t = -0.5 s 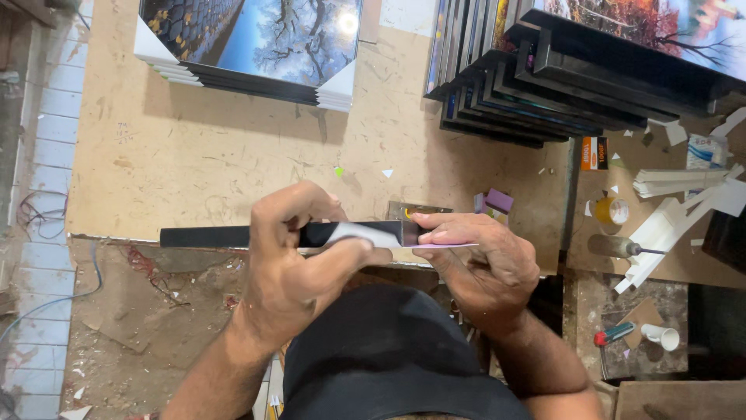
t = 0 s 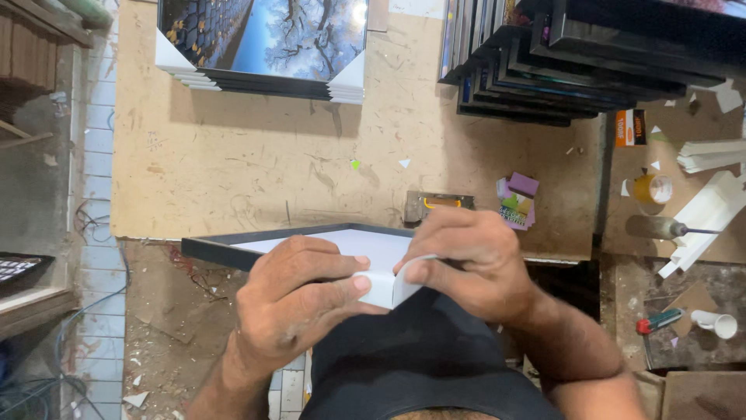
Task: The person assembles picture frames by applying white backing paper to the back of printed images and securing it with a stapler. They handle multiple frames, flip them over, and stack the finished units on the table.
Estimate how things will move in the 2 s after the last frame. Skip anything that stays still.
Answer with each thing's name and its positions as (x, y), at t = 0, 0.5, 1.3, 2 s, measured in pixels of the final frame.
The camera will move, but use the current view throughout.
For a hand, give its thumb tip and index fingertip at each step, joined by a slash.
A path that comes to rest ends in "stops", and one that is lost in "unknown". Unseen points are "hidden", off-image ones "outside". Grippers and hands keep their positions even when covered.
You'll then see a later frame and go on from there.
black picture frame with white back: (321, 249) (329, 265) (315, 284) (304, 283)
white paper corner protector: (388, 287) (368, 334) (339, 376) (334, 384)
metal staple gun: (438, 205) (426, 224) (409, 249) (374, 333)
left hand: (383, 310)/(365, 276) (347, 355)/(358, 317) (328, 388)/(332, 357) (336, 388)/(339, 352)
right hand: (402, 276)/(398, 265) (400, 225)/(409, 230) (422, 270)/(422, 272) (391, 350)/(412, 339)

